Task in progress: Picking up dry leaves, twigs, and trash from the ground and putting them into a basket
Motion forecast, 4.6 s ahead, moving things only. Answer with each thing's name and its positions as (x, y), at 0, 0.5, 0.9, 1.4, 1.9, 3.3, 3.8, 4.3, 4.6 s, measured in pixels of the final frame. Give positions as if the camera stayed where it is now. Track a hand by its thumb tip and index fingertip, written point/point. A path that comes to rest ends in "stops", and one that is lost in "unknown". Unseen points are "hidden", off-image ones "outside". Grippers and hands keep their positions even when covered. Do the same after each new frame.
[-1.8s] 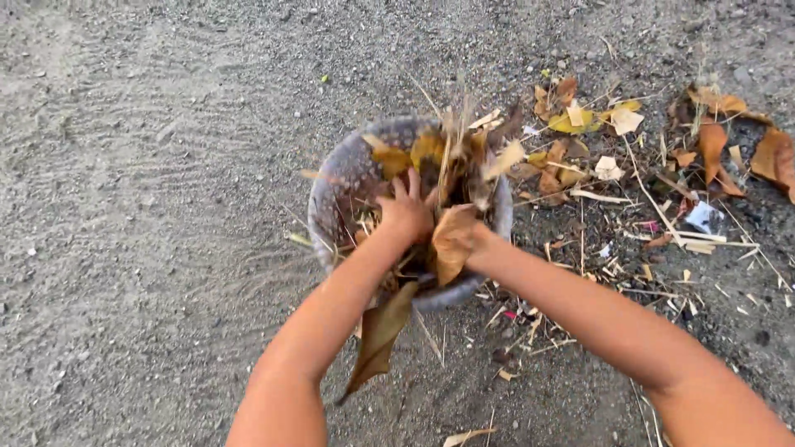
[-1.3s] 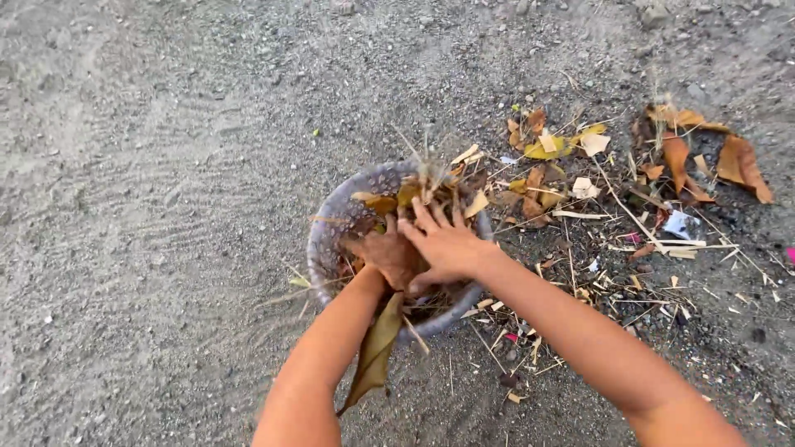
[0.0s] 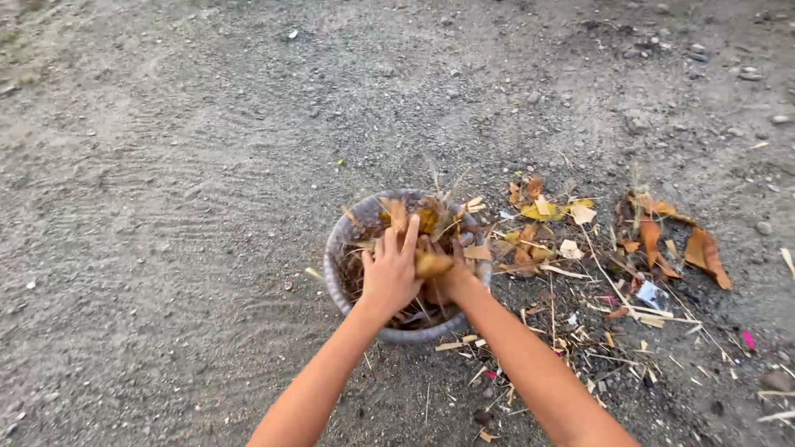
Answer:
large bundle of dry leaves and straw: (407, 248) (391, 264) (386, 270) (389, 266) (412, 267) hidden hidden hidden hidden
handful of brown leaves and twigs: (646, 242) (646, 242) (646, 242) (493, 277) (547, 216) (420, 245) stops
long curled brown leaf: (431, 263) hidden hidden hidden (455, 231) (418, 339) stops
bunch of yellow and orange leaves and scraps: hidden hidden hidden hidden (550, 329) (549, 324) (550, 294) hidden hidden
left hand: (425, 278)/(414, 220) (401, 254)/(407, 238) (389, 258)/(399, 232) (402, 244)/(399, 238) (434, 262)/(452, 195) (504, 230)/(534, 200) (539, 340)/(548, 315) (488, 418)/(530, 426) (499, 433)/(507, 390)
right hand: (421, 289)/(418, 257) (464, 281)/(449, 270) (636, 234)/(663, 227) (487, 287)/(491, 265) (547, 247)/(547, 224) (581, 352)/(559, 335) (566, 345)/(553, 317) unknown

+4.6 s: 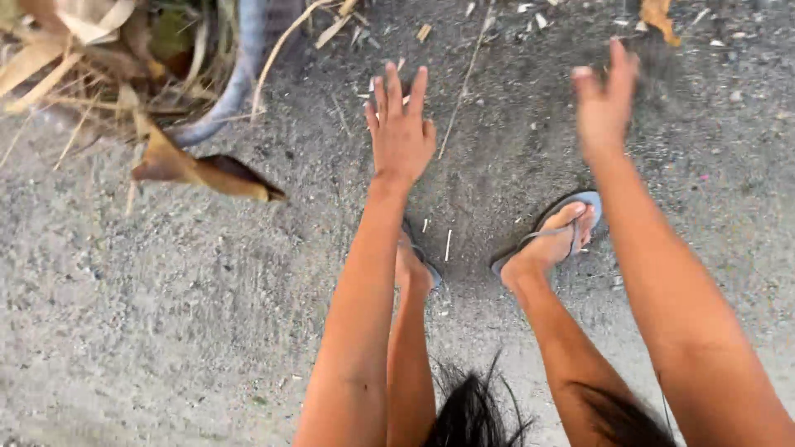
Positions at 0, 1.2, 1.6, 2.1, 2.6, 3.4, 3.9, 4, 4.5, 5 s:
long curled brown leaf: (199, 170) (199, 170) (199, 170) (263, 175) (336, 180) hidden hidden hidden hidden hidden
left hand: (425, 120)/(422, 67) (386, 174)/(393, 146) (254, 162)/(214, 173) (238, 187)/(277, 192) (315, 194)/(303, 225) outside outside outside (622, 104)/(639, 139) outside
right hand: (571, 80)/(609, 52) outside (332, 195)/(332, 137) (338, 161)/(327, 140) (358, 212)/(373, 210) outside/(35, 109) unknown

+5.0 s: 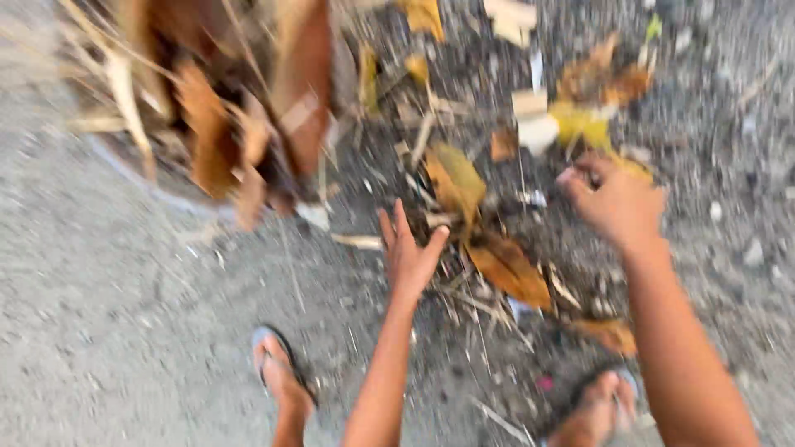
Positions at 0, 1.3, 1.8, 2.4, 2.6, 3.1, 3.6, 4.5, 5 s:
bunch of yellow and orange leaves and scraps: (491, 230) (481, 224) (484, 241) (458, 234) (449, 234) (403, 222) (267, 25) (270, 69) hidden
green leaf: hidden hidden hidden hidden hidden (574, 163) (532, 159) stops
broad orange dry leaf: (509, 271) (509, 271) (508, 272) (471, 274) hidden hidden hidden hidden hidden
reddish-brown dry leaf: (605, 333) hidden (521, 325) hidden hidden hidden hidden hidden hidden
left hand: (442, 222)/(397, 197) (463, 165)/(443, 131) (408, 229)/(379, 227) (390, 251)/(412, 262) (436, 232)/(448, 238) (402, 195)/(422, 189) (262, 42)/outside (275, 70)/(262, 42) (145, 294)/(126, 288)
right hand: (561, 176)/(574, 160) (473, 153)/(480, 115) (578, 273)/(597, 275) (440, 210)/(473, 167) (443, 250)/(461, 232) (391, 240)/(407, 176) (254, 83)/(258, 11) (261, 138)/(259, 65) (431, 123)/(436, 87)

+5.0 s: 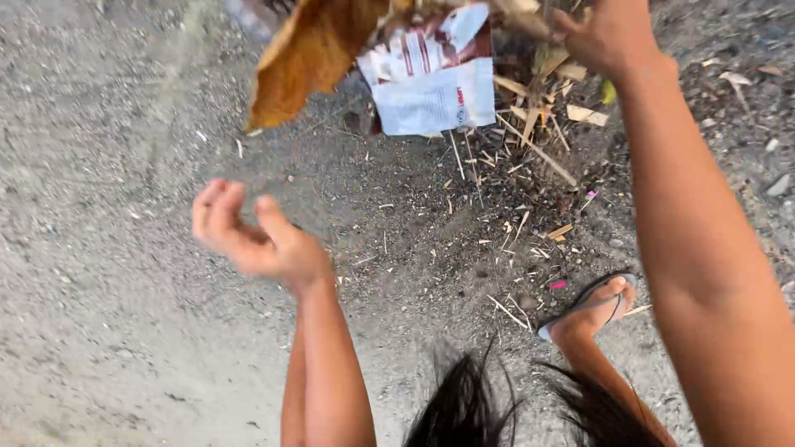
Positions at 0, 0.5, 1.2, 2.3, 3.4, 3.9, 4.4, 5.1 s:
clump of twigs, wood chips and dirt: (540, 112) (540, 112) (540, 112) (540, 112) (540, 112) (540, 112) (528, 212) (508, 199)
green leaf: (609, 91) (609, 91) (609, 91) (609, 91) (609, 91) (609, 91) (516, 156) (465, 187)
left hand: (255, 197)/(234, 188) (376, 84)/(312, 78) (407, 102)/(361, 83) (485, 201)/(449, 184) (485, 81)/(498, 28) (557, 69)/(586, 12) (538, 157)/(545, 142) (507, 180)/(527, 159)
right hand: (559, 20)/outside (576, 84)/(572, 62) (691, 115)/(716, 99) (620, 217)/(643, 209) (526, 296)/(532, 310) (576, 276)/(590, 272) unknown

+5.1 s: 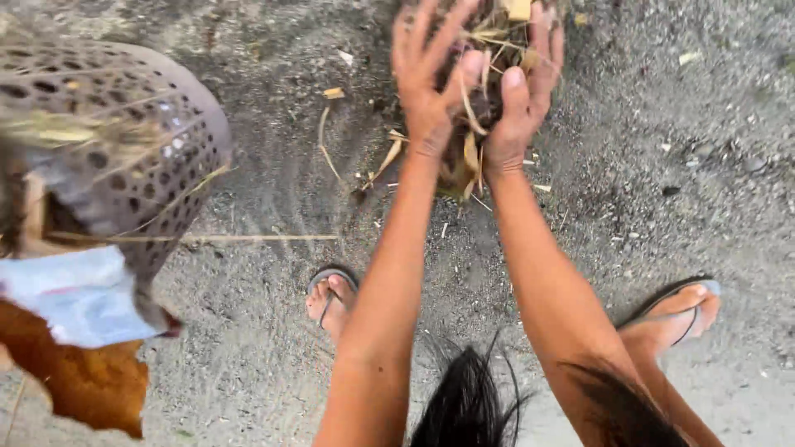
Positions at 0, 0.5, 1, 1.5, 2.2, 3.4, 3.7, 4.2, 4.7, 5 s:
clump of twigs, wood chips and dirt: (484, 81) (483, 203) outside outside outside outside outside outside outside hidden
green leaf: (418, 167) (387, 268) (387, 268) (387, 268) (430, 130) (381, 171) stops
handful of dark dirt with pink scraps: hidden hidden (335, 221) (335, 221) (460, 116) outside (472, 89) (507, 155) (139, 305) outside
left hand: (470, 61)/(454, 10) (436, 225)/(361, 107) outside outside (438, 190)/(482, 182) outside (353, 59)/outside (501, 140)/(503, 95) unknown
right hand: (518, 75)/(541, 23) (553, 172)/(493, 75) outside (579, 298)/(607, 283) (524, 188)/(565, 177) outside (615, 92)/(614, 55) (556, 136)/(528, 114) outside outside

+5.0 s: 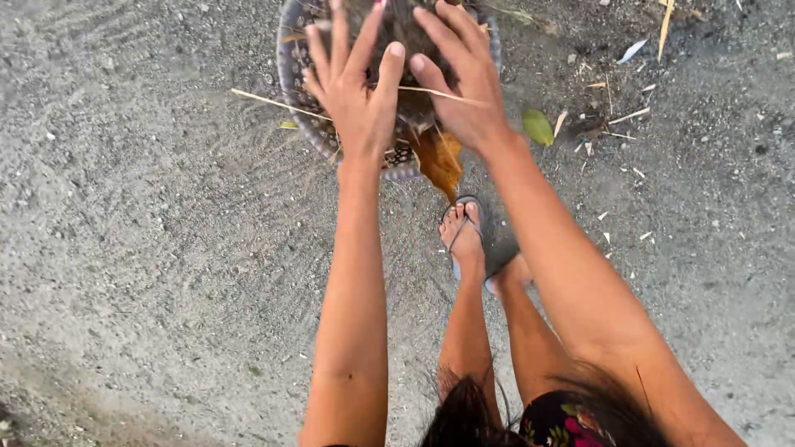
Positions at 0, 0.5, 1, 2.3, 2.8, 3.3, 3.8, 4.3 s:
green leaf: (537, 127) (537, 127) (537, 127) (537, 127) (587, 139) (582, 200) (436, 154) (528, 87)
handful of dark dirt with pink scraps: (404, 56) (393, 42) (393, 42) (393, 42) (393, 42) (393, 42) hidden hidden
handful of gravel and wood bits: hidden hidden (632, 85) (590, 99) (602, 96) (632, 124) (417, 40) (382, 47)
left hand: (398, 47)/(379, 5) (609, 131)/(624, 98) outside (596, 88)/(583, 50) (618, 83)/(624, 47) (668, 100)/(679, 79) (423, 52)/(415, 13) (596, 186)/(629, 181)
right hand: (415, 58)/(418, 14) (551, 124)/(554, 99) outside (614, 48)/(621, 43) (638, 97)/(660, 70) (678, 109)/(662, 86) (464, 46)/(469, 12) (663, 262)/(684, 268)

